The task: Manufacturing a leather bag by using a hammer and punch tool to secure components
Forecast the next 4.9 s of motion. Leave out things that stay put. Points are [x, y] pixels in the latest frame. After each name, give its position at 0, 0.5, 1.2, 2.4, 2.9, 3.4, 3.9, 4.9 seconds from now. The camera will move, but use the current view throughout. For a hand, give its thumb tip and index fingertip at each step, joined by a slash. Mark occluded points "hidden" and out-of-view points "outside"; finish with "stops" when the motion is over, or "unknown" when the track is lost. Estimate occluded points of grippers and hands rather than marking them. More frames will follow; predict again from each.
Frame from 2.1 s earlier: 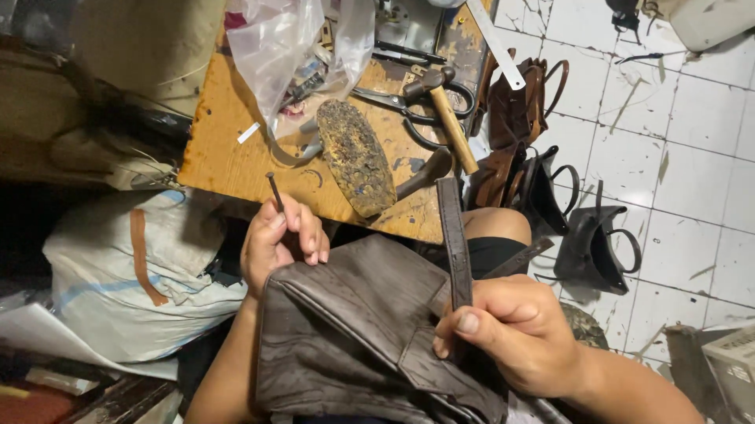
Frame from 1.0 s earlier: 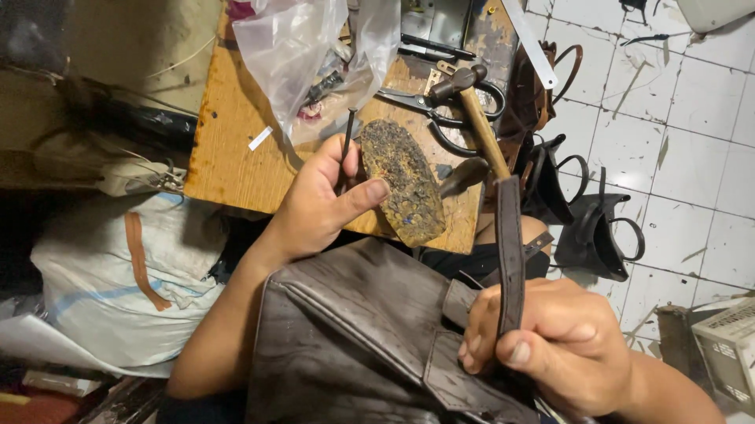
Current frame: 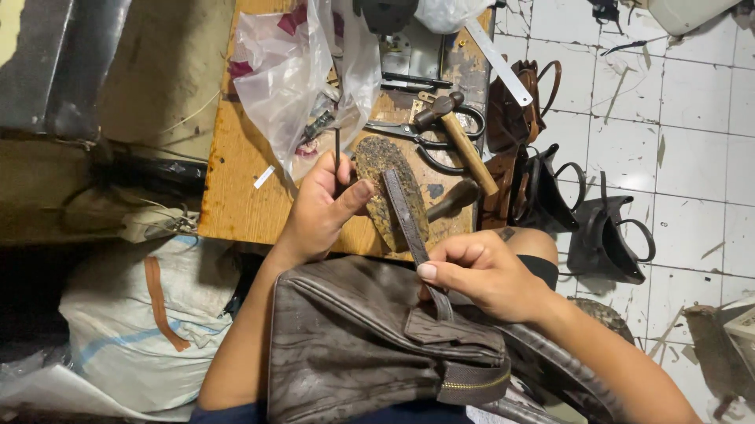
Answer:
dark brown leather bag: [383, 342] [365, 324] [373, 323] [382, 315] [386, 322] [384, 333] [383, 341] [384, 327]
thin metal punch: [337, 154] [293, 193] [373, 200] [371, 204] [375, 203] [412, 213] [402, 210] [381, 204]
wooden-handled ball-peen hammer: [458, 138] [458, 138] [458, 138] [533, 135] [534, 195] [550, 259] [501, 243] [478, 248]
left hand: [362, 176]/[337, 178] [304, 200]/[320, 190] [389, 207]/[399, 196] [390, 209]/[394, 195] [393, 210]/[399, 197] [396, 211]/[418, 204] [397, 211]/[410, 206] [395, 212]/[399, 199]
right hand: [423, 270]/[426, 284] [410, 256]/[419, 279] [414, 254]/[430, 276] [534, 188]/[543, 177] [536, 250]/[565, 200] [557, 298]/[591, 251] [538, 289]/[557, 240] [499, 292]/[509, 250]

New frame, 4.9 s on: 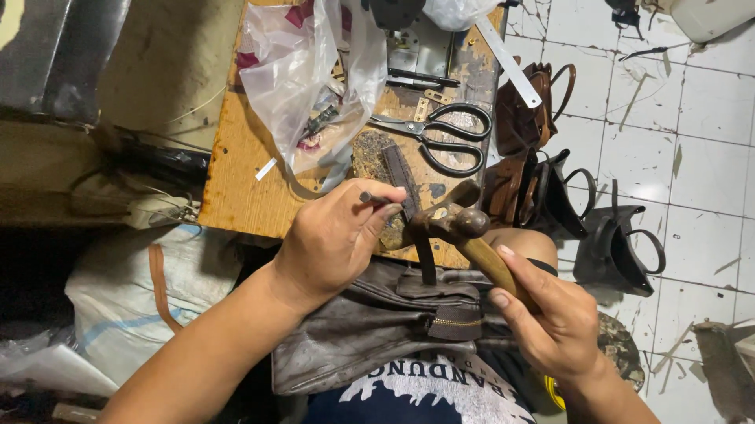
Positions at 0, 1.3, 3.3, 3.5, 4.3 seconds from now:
dark brown leather bag: [375, 324] [375, 339] [375, 337] [378, 340] [385, 332]
thin metal punch: [377, 199] hidden hidden hidden [362, 202]
wooden-handled ball-peen hammer: [478, 250] [492, 289] [582, 304] [503, 288] [488, 271]
left hand: [392, 208]/[397, 194] [395, 213]/[412, 207] [399, 218]/[416, 211] [410, 221]/[413, 210] [384, 211]/[385, 198]
right hand: [497, 296]/[509, 253] [523, 304]/[551, 263] [604, 316]/[615, 302] [527, 310]/[556, 267] [490, 303]/[507, 263]

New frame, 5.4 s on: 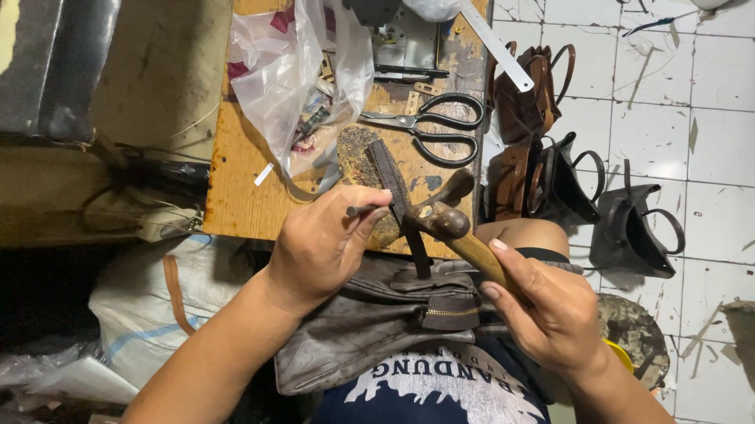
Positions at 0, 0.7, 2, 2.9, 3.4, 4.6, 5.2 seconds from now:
dark brown leather bag: [375, 320] [367, 337] [364, 317] [365, 311] [364, 312] [371, 332] [364, 323]
thin metal punch: [365, 210] hidden [355, 166] [349, 176] [352, 178] hidden [339, 186]
wooden-handled ball-peen hammer: [468, 246] [487, 247] [465, 242] [463, 245] [463, 246] [464, 233] [460, 237]
left hand: [378, 214]/[384, 199] [391, 218]/[396, 216] [364, 179]/[379, 170] [360, 191]/[373, 182] [358, 192]/[372, 184] [366, 207]/[390, 193] [353, 201]/[363, 187]
right hand: [487, 287]/[501, 245] [526, 295]/[554, 249] [486, 286]/[494, 244] [483, 289]/[495, 247] [483, 289]/[494, 246] [521, 292]/[539, 251] [482, 284]/[490, 239]

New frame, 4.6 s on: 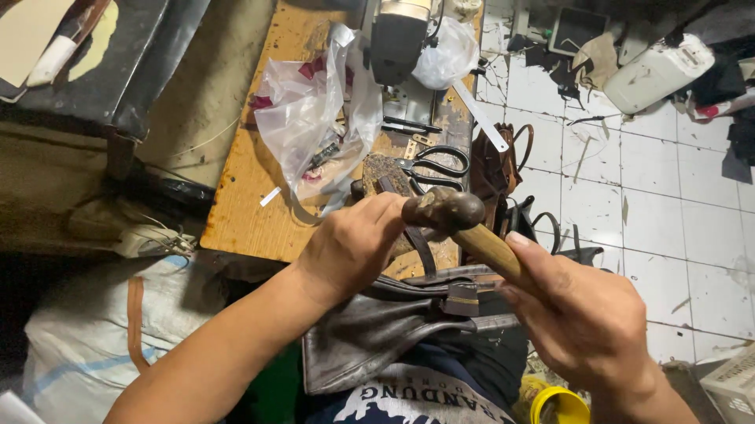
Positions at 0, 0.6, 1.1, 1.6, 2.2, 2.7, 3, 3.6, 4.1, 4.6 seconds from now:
dark brown leather bag: [389, 325] [388, 312] [387, 306] [388, 303] [389, 307] [391, 317] [391, 313] [396, 313] [396, 310] [400, 307]
thin metal punch: hidden [374, 195] [379, 195] [380, 196] [404, 206] [400, 208] [398, 209] [382, 208] [394, 211] [394, 214]
wooden-handled ball-peen hammer: [475, 238] [462, 252] [462, 250] [463, 250] [531, 243] [474, 240] [467, 246] [464, 257] [469, 260] [471, 261]
left hand: [391, 216]/[414, 204] [385, 208]/[392, 197] [390, 207]/[398, 201] [387, 206]/[398, 201] [391, 208]/[408, 201] [394, 213]/[414, 199] [398, 215]/[404, 209] [395, 216]/[402, 206] [403, 220]/[409, 212] [403, 222]/[409, 213]
right hand: [520, 288]/[537, 249] [479, 293]/[489, 252] [480, 291]/[489, 252] [479, 289]/[489, 250] [531, 288]/[559, 246] [505, 276]/[522, 235] [490, 291]/[503, 252] [475, 296]/[490, 259] [486, 300]/[499, 265] [487, 301]/[499, 266]

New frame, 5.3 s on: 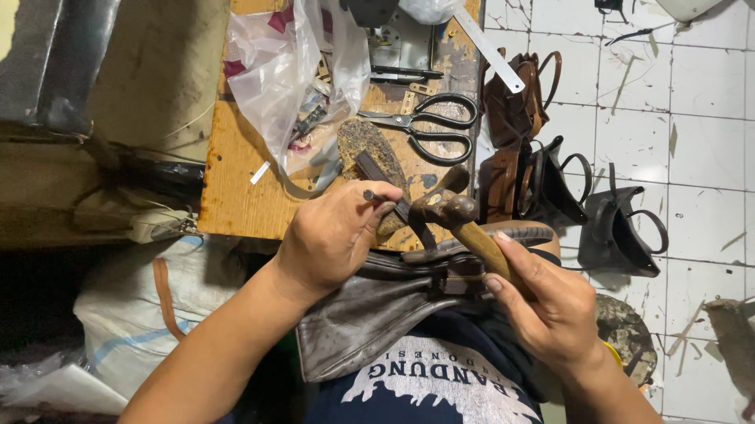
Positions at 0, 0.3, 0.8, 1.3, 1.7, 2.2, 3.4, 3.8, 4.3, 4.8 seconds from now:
dark brown leather bag: [383, 304] [382, 311] [383, 318] [381, 314] [377, 309] [376, 306] [378, 321] [371, 317] [373, 312] [374, 309]
thin metal punch: [377, 197] [393, 206] [380, 193] [367, 182] [368, 198] [370, 198] hidden [383, 205] [361, 196] [365, 193]
wooden-handled ball-peen hammer: [472, 237] [501, 234] [559, 247] [467, 240] [468, 239] [468, 239] [504, 242] [469, 236] stops
left hand: [382, 207]/[396, 193] [390, 209]/[403, 196] [393, 213]/[407, 203] [378, 207]/[373, 188] [377, 211]/[389, 197] [377, 207]/[390, 195] [395, 220]/[405, 206] [380, 211]/[380, 202] [369, 209]/[382, 196] [376, 206]/[388, 193]
right hand: [493, 279]/[505, 240] [519, 288]/[548, 243] [595, 308]/[662, 339] [482, 289]/[494, 250] [485, 283]/[495, 244] [485, 283]/[497, 243] [519, 293]/[543, 254] [481, 288]/[494, 249] stops

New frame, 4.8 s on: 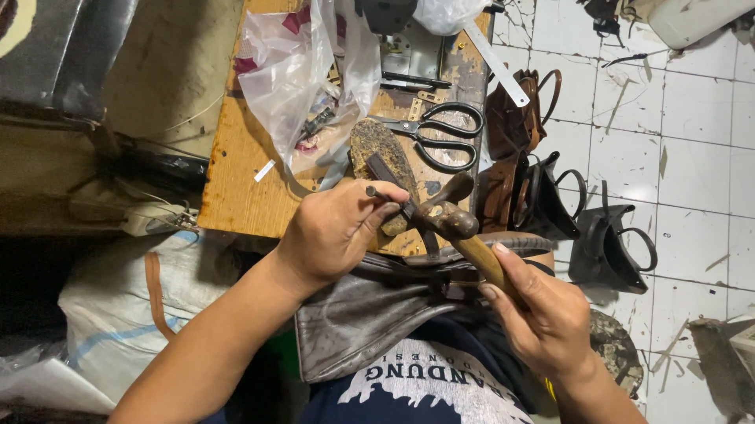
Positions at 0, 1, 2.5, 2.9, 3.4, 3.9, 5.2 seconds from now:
dark brown leather bag: [385, 309] [384, 320] [398, 307] [398, 321] [394, 330] [394, 352] [424, 379]
thin metal punch: [380, 194] hidden [360, 180] [267, 134] [318, 165] [306, 169] hidden
wooden-handled ball-peen hammer: [472, 247] [501, 248] [450, 129] [455, 139] stops
left hand: [390, 207]/[403, 196] [403, 217]/[417, 205] [373, 197]/[386, 195] [286, 152]/[294, 148] [325, 182]/[313, 172] [314, 187]/[304, 176] [447, 305]/[446, 315]
right hand: [487, 289]/[502, 251] [525, 292]/[554, 255] [454, 155]/[459, 153] [444, 250]/[446, 221] [451, 266]/[455, 250] [448, 286]/[466, 258] [474, 327]/[472, 331]

